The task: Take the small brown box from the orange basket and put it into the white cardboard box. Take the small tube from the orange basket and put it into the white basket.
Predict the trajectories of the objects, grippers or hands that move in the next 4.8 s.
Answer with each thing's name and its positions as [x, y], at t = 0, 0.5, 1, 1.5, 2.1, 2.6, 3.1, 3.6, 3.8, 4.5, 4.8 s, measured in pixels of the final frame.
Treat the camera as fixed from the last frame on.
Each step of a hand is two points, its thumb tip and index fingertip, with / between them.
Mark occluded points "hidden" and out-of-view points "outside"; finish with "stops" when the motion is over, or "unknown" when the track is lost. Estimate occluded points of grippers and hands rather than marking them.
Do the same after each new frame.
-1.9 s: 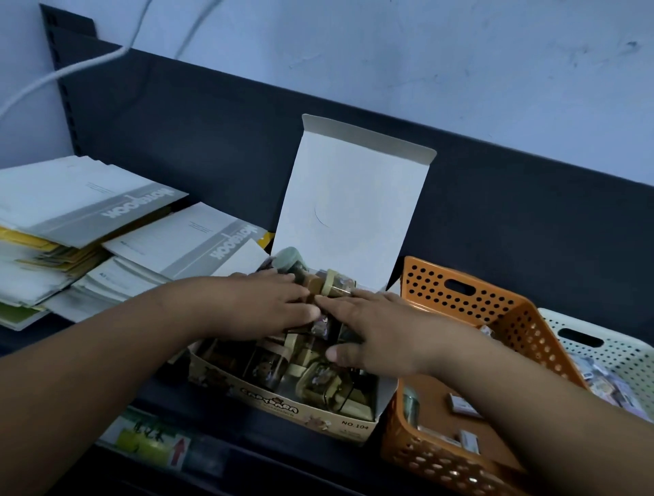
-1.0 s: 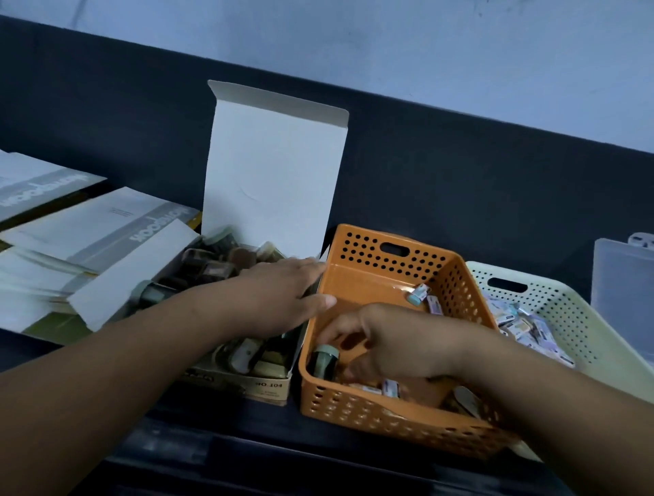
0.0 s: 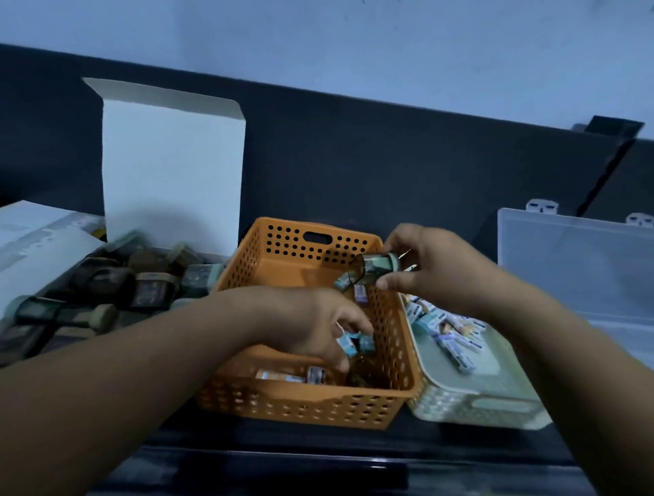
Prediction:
green translucent sharpener: [375, 267] [366, 267] [182, 256] [141, 301] [170, 314] hidden hidden hidden hidden hidden hidden
small brown box-shaped sharpener: [366, 376] [336, 317] [100, 254] [46, 343] [46, 343] hidden hidden hidden hidden hidden hidden
small teal and white tube: [314, 342] [314, 342] [314, 342] [314, 342] [314, 342] [304, 344] [325, 315] [308, 322] [305, 292] hidden hidden
small teal and white tube: [346, 344] [346, 344] [346, 344] [346, 344] [346, 344] [346, 344] [346, 344] [337, 346] [326, 324] hidden hidden
left hand: [349, 365]/[380, 327] [337, 328]/[351, 315] [134, 243]/[129, 236] [102, 302]/[120, 255] [198, 262]/[205, 216] [269, 293]/[271, 242] [267, 295]/[266, 240] [267, 296]/[270, 247] [267, 296]/[272, 250] [272, 291]/[274, 245] [268, 292]/[268, 246]
right hand: [374, 284]/[383, 260] [369, 280]/[377, 258] [185, 270]/[195, 242] [139, 306]/[141, 288] [245, 279]/[240, 262] [302, 347]/[284, 325] [319, 323]/[321, 312] [312, 331]/[306, 319] [311, 307]/[308, 295] [430, 267]/[433, 258] [328, 296]/[325, 278]

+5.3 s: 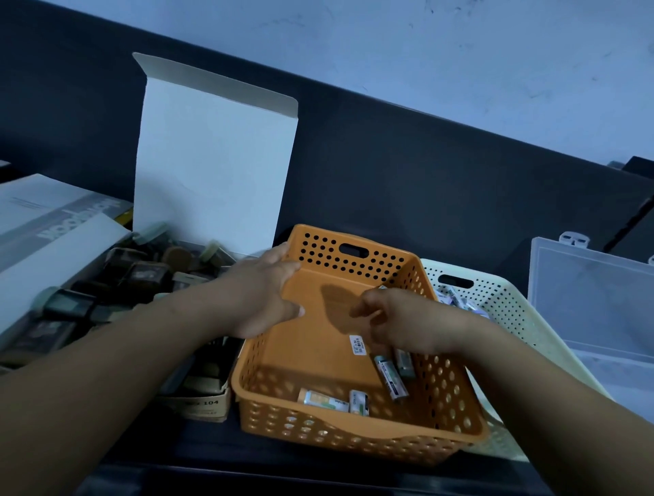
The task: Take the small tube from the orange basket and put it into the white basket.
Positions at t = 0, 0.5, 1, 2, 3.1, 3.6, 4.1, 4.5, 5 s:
small teal and white tube: [404, 362] [363, 357] [364, 364] [471, 300] hidden hidden hidden hidden hidden
small teal and white tube: [376, 293] [376, 293] [376, 293] [390, 294] [372, 294] [498, 296] hidden hidden hidden
small purple and white tube: [391, 306] [391, 306] [391, 306] [391, 306] [375, 305] [500, 309] hidden hidden hidden
small orange and white tube: [324, 401] [324, 401] [324, 401] [324, 401] [324, 401] [324, 401] [324, 401] [324, 401] [326, 388]
left hand: [311, 305]/[303, 252] [310, 304]/[301, 255] [311, 306]/[305, 259] [399, 310]/[402, 268] [373, 308]/[380, 296] [499, 317]/[513, 296] [454, 310]/[456, 277] [326, 302]/[331, 272] [314, 313]/[323, 278]
right hand: [369, 333]/[350, 312] [361, 381]/[337, 314] [363, 389]/[355, 357] [455, 309]/[452, 280] [457, 346]/[446, 294] [503, 345]/[505, 279] [483, 341]/[471, 277] [375, 395]/[324, 340] [344, 389]/[317, 383]

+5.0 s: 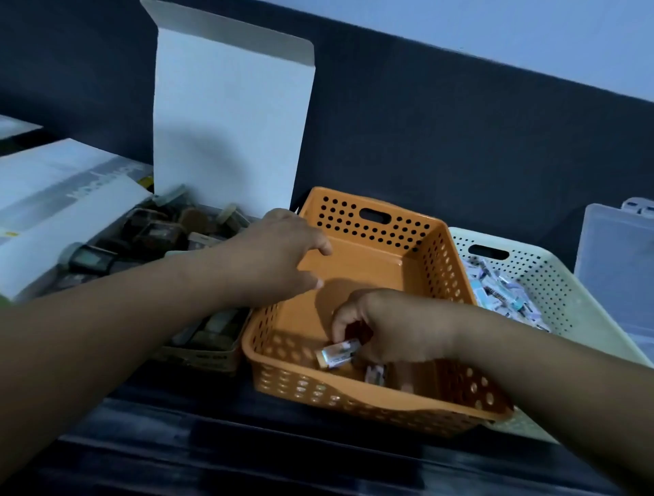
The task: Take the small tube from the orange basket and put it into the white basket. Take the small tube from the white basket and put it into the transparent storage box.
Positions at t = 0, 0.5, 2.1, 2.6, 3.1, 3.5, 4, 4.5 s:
orange perforated basket: [366, 312] [366, 312] [362, 303] [369, 284] [369, 295] [364, 307] [373, 306] [373, 306]
small orange and white tube: [338, 354] [369, 360] hidden hidden hidden hidden hidden hidden
small orange and white tube: [375, 374] [375, 374] hidden [311, 371] [343, 324] [497, 277] hidden hidden
left hand: [328, 278]/[339, 243] [331, 280]/[341, 243] [295, 225]/[319, 198] [303, 202]/[322, 161] [304, 214]/[323, 185] [332, 213]/[329, 185] [506, 284]/[498, 238] [626, 308]/[609, 249]
right hand: [356, 356]/[329, 348] [389, 376]/[338, 350] [347, 318]/[332, 298] [322, 365]/[302, 353] [348, 323]/[333, 321] [508, 280]/[503, 275] [573, 317]/[569, 314] outside

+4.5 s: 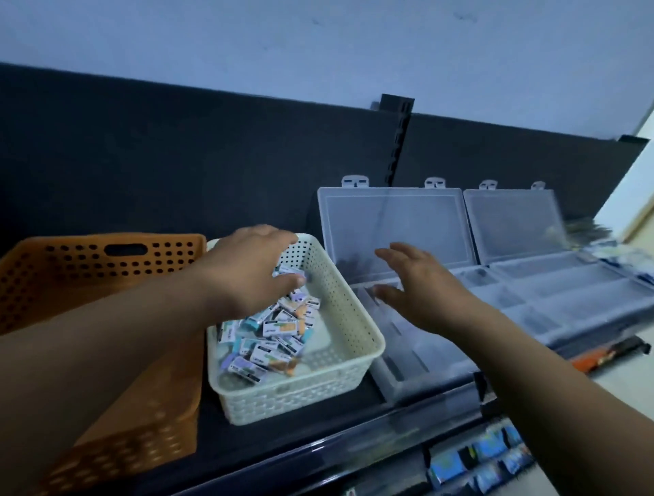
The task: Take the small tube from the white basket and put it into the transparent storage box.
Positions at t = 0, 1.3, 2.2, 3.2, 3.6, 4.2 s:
small purple and white tube: hidden hidden [384, 239] [379, 257] [363, 270] [352, 290]
small teal and white tube: hidden hidden [371, 215] [400, 262] [378, 292] [373, 291]
left hand: [311, 271]/[302, 225] [287, 301]/[265, 275] [385, 255]/[381, 242] [367, 244]/[372, 237] [353, 260]/[359, 257] [348, 272]/[351, 270]
right hand: [369, 285]/[376, 244] [276, 290]/[250, 281] [363, 220]/[365, 218] [398, 256]/[401, 248] [372, 277]/[366, 275] [370, 280]/[365, 278]

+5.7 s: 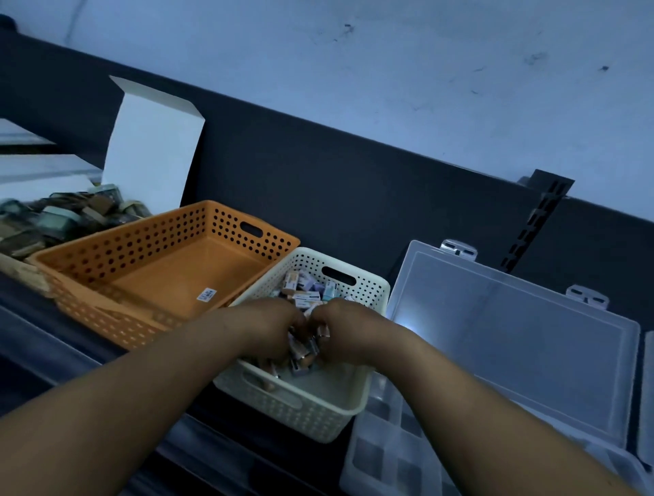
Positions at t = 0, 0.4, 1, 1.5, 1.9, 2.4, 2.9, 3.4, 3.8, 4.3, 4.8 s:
small orange and white tube: hidden hidden [330, 272] [478, 338] [471, 375] [468, 394] [467, 393] hidden hidden hidden hidden
small orange and white tube: [322, 330] [306, 325] [378, 272] [514, 347] [504, 395] [492, 403] [492, 403] hidden hidden hidden hidden
left hand: [279, 357]/[308, 347] [294, 307]/[288, 314] [326, 287]/[334, 283] [467, 325]/[475, 318] [466, 355]/[474, 357] [462, 372]/[468, 373] [462, 376]/[468, 369] [365, 304]/[367, 255] [277, 316]/[282, 256] [274, 326]/[277, 271] [273, 327]/[276, 274]
right hand: [320, 346]/[307, 331] [321, 332]/[303, 310] [382, 274]/[383, 279] [498, 343]/[494, 327] [491, 381]/[499, 386] [485, 389]/[488, 391] [487, 396]/[487, 389] [377, 326]/[381, 277] [288, 321]/[294, 266] [281, 333]/[292, 286] [285, 321]/[280, 296]

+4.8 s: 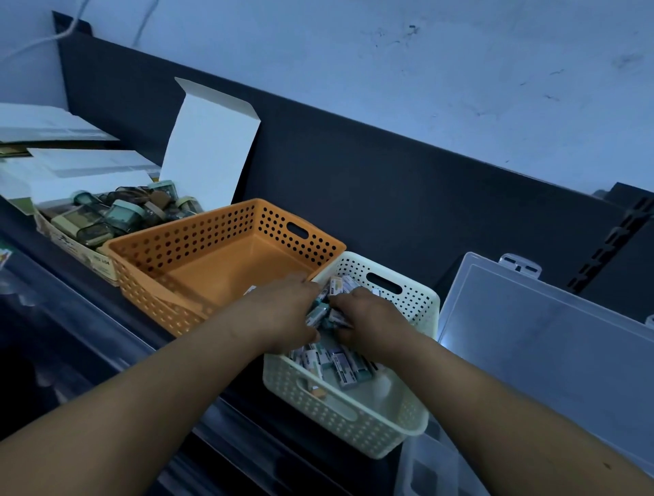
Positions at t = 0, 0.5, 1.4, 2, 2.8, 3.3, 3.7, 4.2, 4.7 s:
small orange and white tube: hidden [344, 294] [637, 416] [615, 457] [609, 464] stops
small teal and white tube: hidden [384, 291] outside [629, 473] [614, 472] stops
small orange and white tube: hidden [406, 295] outside outside outside outside outside outside outside
left hand: [324, 332]/[327, 278] [351, 294]/[352, 249] [612, 392]/[623, 388] [612, 429]/[618, 432] outside outside outside outside/[630, 403] [622, 443]/[588, 357]
right hand: [332, 326]/[327, 301] [383, 291]/[381, 289] outside [644, 461]/[642, 449] outside outside outside outside [638, 440]/[623, 397]

